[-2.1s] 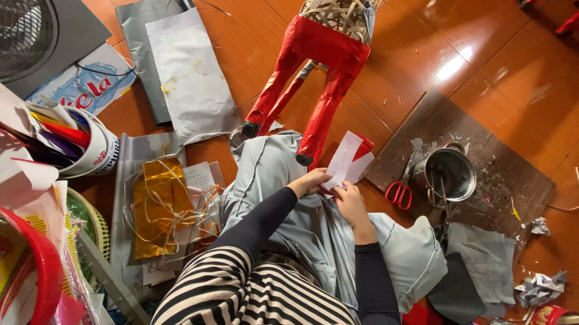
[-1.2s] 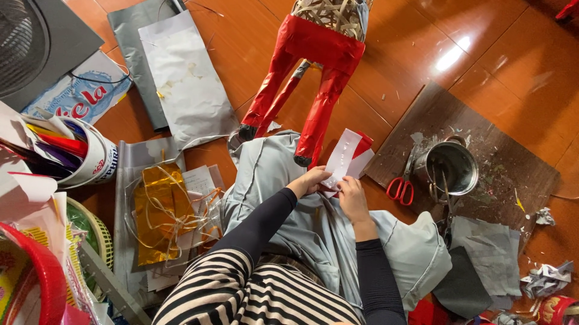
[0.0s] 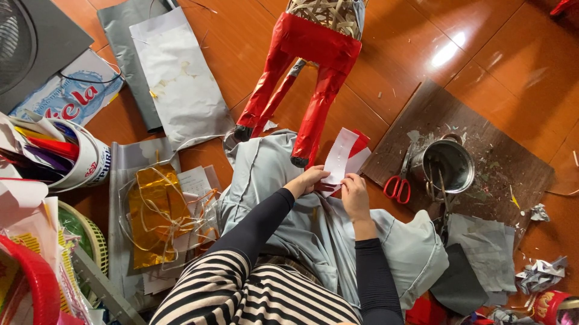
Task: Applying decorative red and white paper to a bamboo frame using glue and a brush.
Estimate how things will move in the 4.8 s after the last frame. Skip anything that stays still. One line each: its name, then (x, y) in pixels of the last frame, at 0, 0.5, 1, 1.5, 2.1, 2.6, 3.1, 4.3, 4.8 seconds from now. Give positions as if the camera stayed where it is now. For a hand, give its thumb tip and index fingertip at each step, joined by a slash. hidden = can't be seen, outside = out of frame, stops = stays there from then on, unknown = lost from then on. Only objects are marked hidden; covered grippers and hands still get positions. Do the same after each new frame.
red paper strip with white back: (339, 155) (340, 156) (339, 155) (340, 156) (343, 157) (345, 156) (345, 157) (361, 166) (350, 177)
left hand: (331, 172)/(335, 170) (335, 173)/(336, 170) (335, 176)/(334, 171) (335, 175)/(335, 171) (328, 180)/(336, 164) (335, 185)/(339, 179) (338, 183)/(339, 179) (353, 178)/(354, 169) (334, 174)/(337, 168)
right hand: (342, 184)/(342, 181) (345, 184)/(344, 181) (345, 182)/(345, 180) (345, 184)/(345, 181) (353, 182)/(354, 180) (352, 182)/(354, 180) (352, 182)/(354, 180) (353, 180)/(357, 171) (340, 184)/(350, 170)

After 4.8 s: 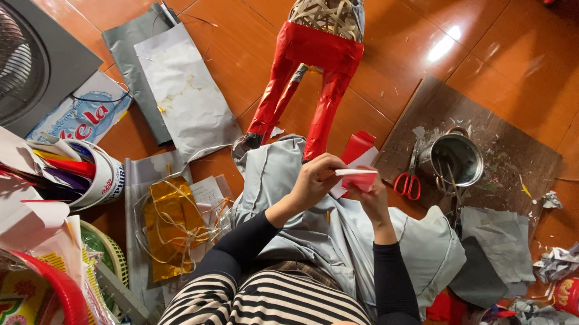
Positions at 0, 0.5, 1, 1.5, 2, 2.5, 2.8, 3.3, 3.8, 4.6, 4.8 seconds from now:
bamboo horse frame with red paper legs: (321, 52) (321, 52) (321, 52) (321, 52) (321, 52) (315, 57) (316, 60) (315, 68) (311, 62) (305, 115) (305, 115)
red paper strip with white back: (357, 176) (334, 141) (324, 85) (320, 44) (325, 47) (320, 53) (321, 53) (321, 59) (315, 48) (315, 37) (315, 37)
left hand: (342, 175)/(344, 169) (293, 137)/(296, 132) (263, 72)/(269, 75) (262, 18)/outside (268, 24)/(275, 1) (271, 34)/(281, 18) (273, 37)/(284, 24) (272, 43)/(284, 37) (260, 13)/(272, 9) (252, 20)/(248, 8) (248, 99)/(273, 107)
right hand: (348, 184)/(356, 170) (367, 160)/(365, 154) (380, 86)/(372, 89) (374, 39)/(367, 56) (370, 42)/(367, 54) (360, 55)/(360, 38) (359, 54)/(361, 39) (357, 72)/(349, 60) (362, 51)/(370, 32) (361, 78)/(370, 70) (345, 158)/(350, 152)

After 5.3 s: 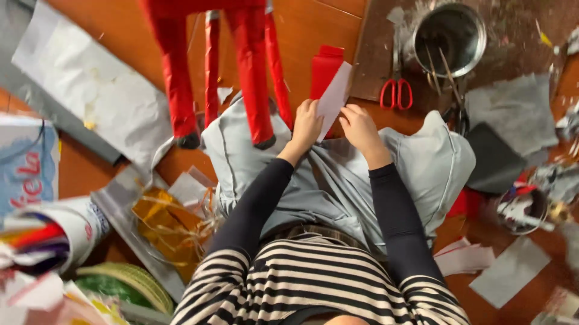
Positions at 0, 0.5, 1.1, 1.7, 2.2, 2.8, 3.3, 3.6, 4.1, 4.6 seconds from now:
red paper strip with white back: (333, 99) (354, 101) (364, 98) (338, 89) (327, 88) (334, 95) (339, 97) (338, 95) (336, 92) (341, 92)
thin wooden glue brush: (432, 70) (472, 53) (455, 64) (418, 67) (329, 70) (349, 137) (360, 145) (358, 148) (339, 70) (355, 70)
left hand: (323, 116)/(318, 99) (325, 123)/(319, 112) (327, 107)/(323, 109) (328, 106)/(328, 108) (329, 114)/(327, 113) (328, 114)/(332, 113) (328, 113)/(332, 115) (328, 115)/(334, 114) (329, 118)/(337, 118) (331, 119)/(334, 120)
right hand: (340, 118)/(341, 108) (455, 82)/(461, 62) (426, 96)/(422, 97) (421, 93)/(411, 91) (354, 98)/(349, 87) (369, 172)/(360, 159) (376, 177)/(369, 165) (373, 175)/(364, 162) (356, 98)/(350, 89) (368, 96)/(363, 86)

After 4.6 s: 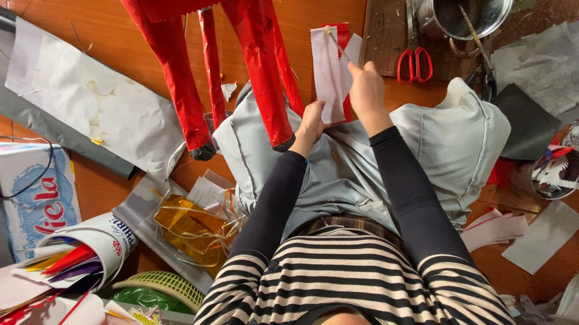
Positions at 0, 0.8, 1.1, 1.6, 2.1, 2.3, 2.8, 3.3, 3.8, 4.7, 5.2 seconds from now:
red paper strip with white back: (327, 74) (334, 61) (331, 63) (322, 53) (330, 52) (336, 56) (334, 50) (336, 50) (353, 109) outside outside
thin wooden glue brush: (339, 48) outside stops
folded silver-white paper sheet: (98, 97) (98, 97) (98, 97) (98, 97) (98, 97) (137, 120) (77, 117) stops
thin pale bamboo string: (174, 158) (174, 158) (174, 158) (174, 158) (174, 158) (174, 158) (167, 171) (169, 228) (151, 255) stops
left hand: (323, 101)/(326, 102) (332, 83)/(339, 80) (328, 79)/(335, 78) (323, 102)/(325, 92) (184, 120)/(178, 114) (179, 96)/(166, 89) (188, 132)/(174, 120) (177, 192)/(176, 192) (165, 166)/(154, 173) (63, 14)/outside outside
right hand: (357, 74)/(351, 63) (368, 102)/(356, 92) (356, 104)/(347, 102) (357, 75)/(354, 73) (362, 64)/(359, 61) (365, 60)/(361, 57) (367, 58)/(364, 55) (378, 68)/(375, 65) (386, 100)/(381, 99) outside outside

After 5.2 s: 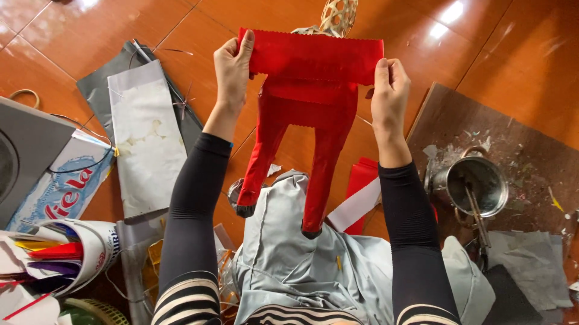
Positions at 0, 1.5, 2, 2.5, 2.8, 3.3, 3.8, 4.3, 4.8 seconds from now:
bamboo horse frame with red paper legs: (308, 97) (317, 96) (319, 97) (319, 83) (312, 76) (369, 29) (361, 49) (342, 38) (340, 37)
red paper strip with white back: (309, 89) (315, 95) (318, 94) (320, 75) (314, 65) hidden hidden hidden hidden
red paper strip with white back: (311, 57) (323, 59) (324, 59) (324, 45) (314, 34) hidden hidden hidden hidden
red paper strip with white back: (355, 205) (355, 205) (355, 205) (355, 205) (355, 205) (355, 205) (355, 205) (355, 205) (371, 181)
left hand: (248, 33)/(252, 56) (271, 67)/(274, 49) (263, 76)/(280, 71) (262, 125)/(273, 106) (275, 176)/(268, 139) (292, 126)/(282, 94) (292, 134)/(289, 123) (290, 134)/(264, 103) (359, 179)/(362, 175)
right hand: (384, 58)/(375, 76) (391, 85)/(394, 58) (383, 83)/(378, 57) (360, 152)/(333, 137) (317, 189)/(314, 170) (328, 137)/(332, 126) (322, 152)/(323, 142) (332, 161)/(345, 138) (358, 191)/(362, 181)

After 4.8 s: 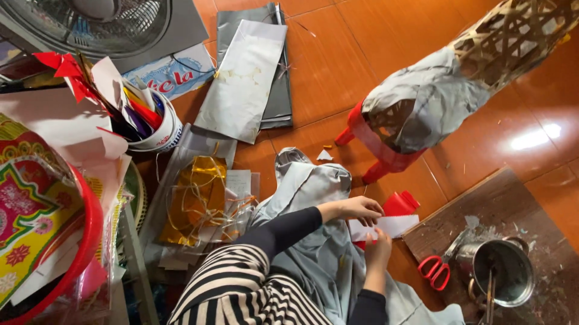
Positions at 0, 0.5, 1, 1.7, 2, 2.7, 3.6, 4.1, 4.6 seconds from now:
red paper strip with white back: (387, 227) (379, 242) (384, 241) (380, 232) (379, 229) (377, 226) stops
left hand: (379, 216)/(383, 217) (369, 214)/(371, 213) (372, 218)/(374, 218) (373, 224)/(370, 224) (366, 225)/(369, 218) (359, 227)/(369, 220) (361, 227)/(369, 219) (361, 226)/(370, 217) (360, 226)/(366, 215)

